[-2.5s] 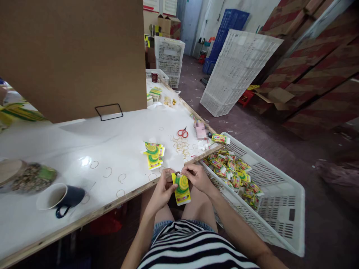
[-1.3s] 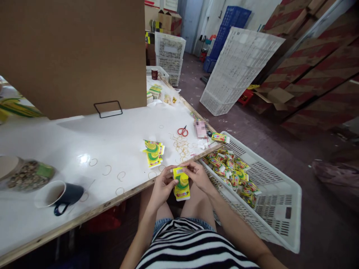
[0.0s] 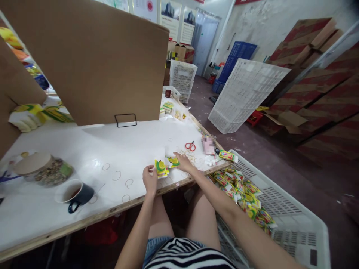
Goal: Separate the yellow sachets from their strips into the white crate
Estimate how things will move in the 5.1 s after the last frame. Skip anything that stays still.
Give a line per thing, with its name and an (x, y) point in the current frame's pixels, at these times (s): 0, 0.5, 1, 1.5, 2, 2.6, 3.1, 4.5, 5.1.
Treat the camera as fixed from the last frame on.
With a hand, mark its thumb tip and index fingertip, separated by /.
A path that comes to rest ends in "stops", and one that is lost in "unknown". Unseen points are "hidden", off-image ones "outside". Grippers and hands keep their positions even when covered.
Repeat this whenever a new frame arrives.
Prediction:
yellow-green sachet pack: (174, 161) (179, 163) (183, 181) (190, 186) (197, 186) (202, 191) (202, 192) hidden hidden
left hand: (154, 168)/(154, 167) (173, 172)/(174, 172) (183, 182)/(182, 188) (187, 180)/(190, 182) (194, 186)/(187, 172) (198, 191)/(195, 178) (201, 191)/(196, 177) (164, 169)/(157, 164) (163, 172)/(157, 169)
right hand: (174, 163)/(174, 158) (186, 161)/(188, 157) (186, 180)/(183, 172) (194, 178)/(195, 172) (200, 182)/(200, 172) (208, 178)/(202, 177) (200, 184)/(199, 178) (211, 167)/(210, 168) (168, 172)/(168, 169)

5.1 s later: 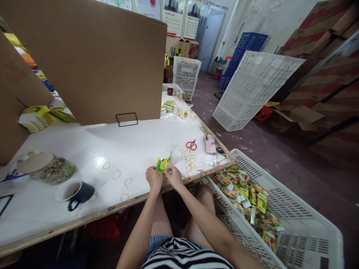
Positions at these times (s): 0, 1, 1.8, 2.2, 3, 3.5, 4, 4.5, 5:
yellow-green sachet pack: (163, 164) (169, 181) (174, 186) (174, 189) (182, 188) (185, 187) (192, 201) (198, 194) (199, 199)
left hand: (162, 172)/(156, 168) (170, 182)/(173, 173) (173, 185)/(178, 178) (174, 184)/(179, 179) (182, 183)/(180, 182) (183, 185)/(175, 173) (191, 200)/(189, 185) (197, 196)/(196, 179) (199, 197)/(196, 180)
right hand: (166, 172)/(166, 169) (174, 182)/(171, 172) (185, 177)/(183, 175) (182, 180)/(182, 180) (183, 180)/(189, 189) (190, 181)/(192, 177) (196, 187)/(193, 188) (205, 187)/(200, 182) (199, 187)/(199, 182)

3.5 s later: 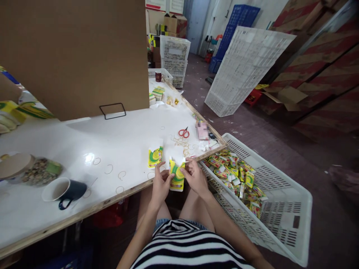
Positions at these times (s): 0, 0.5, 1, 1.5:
yellow-green sachet pack: (177, 175) (184, 187) (189, 180) (190, 184)
left hand: (175, 173)/(167, 163) (183, 186)/(180, 173) (189, 182)/(187, 166) (190, 183)/(187, 167)
right hand: (181, 169)/(183, 164) (188, 174)/(185, 175) (196, 172)/(191, 168) (191, 173)/(191, 168)

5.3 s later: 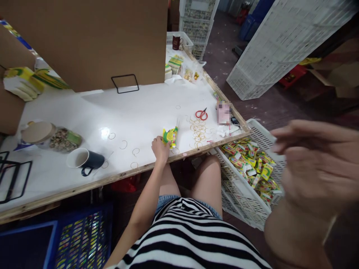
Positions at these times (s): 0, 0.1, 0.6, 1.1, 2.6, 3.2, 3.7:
yellow-green sachet pack: (170, 136) (170, 137) (170, 137) (168, 138) (183, 161) (186, 165) (188, 167)
left hand: (169, 142)/(164, 139) (168, 143)/(164, 140) (168, 143)/(163, 140) (167, 143)/(167, 148) (182, 161)/(189, 159) (184, 162)/(190, 160) (187, 162)/(186, 160)
right hand: (267, 147)/(276, 130) (246, 148)/(248, 135) (186, 155)/(183, 153) (174, 144)/(175, 145) (191, 161)/(193, 152) (193, 158)/(196, 149) (192, 158)/(192, 154)

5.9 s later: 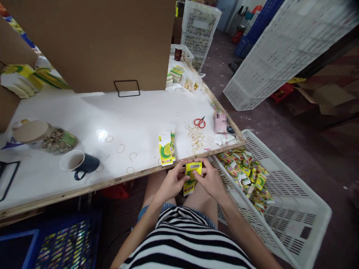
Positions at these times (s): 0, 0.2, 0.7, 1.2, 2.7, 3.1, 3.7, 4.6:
yellow-green sachet pack: (192, 178) (192, 181) (223, 168) hidden hidden hidden hidden hidden
yellow-green sachet pack: (167, 149) (167, 149) (167, 149) (166, 149) (195, 188) (194, 180) (195, 182) (257, 178)
left hand: (192, 178)/(193, 162) (192, 179)/(192, 163) (183, 159)/(181, 152) (166, 159)/(166, 159) (194, 185)/(191, 169) (193, 178)/(192, 164) (195, 180)/(191, 165) (165, 149)/(162, 145)
right hand: (195, 172)/(194, 162) (197, 170)/(192, 162) (232, 163)/(227, 158) (193, 163)/(190, 155) (199, 172)/(198, 175) (201, 170)/(197, 163) (201, 169)/(197, 163) (219, 162)/(217, 158)

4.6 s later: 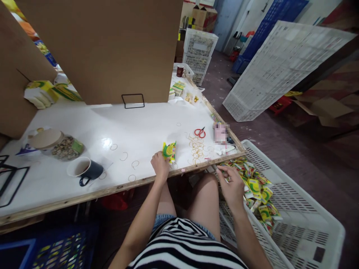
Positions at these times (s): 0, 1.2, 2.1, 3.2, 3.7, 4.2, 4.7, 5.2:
yellow-green sachet pack: (168, 151) (191, 180) (195, 179) (196, 184) (195, 184) (203, 185) (255, 188) (255, 188)
left hand: (167, 158)/(164, 154) (191, 175)/(193, 175) (195, 182)/(189, 163) (195, 183)/(194, 170) (195, 182)/(195, 168) (197, 177)/(195, 166) (170, 159)/(164, 154) (168, 159)/(167, 157)
right hand: (218, 171)/(217, 168) (196, 174)/(196, 167) unknown

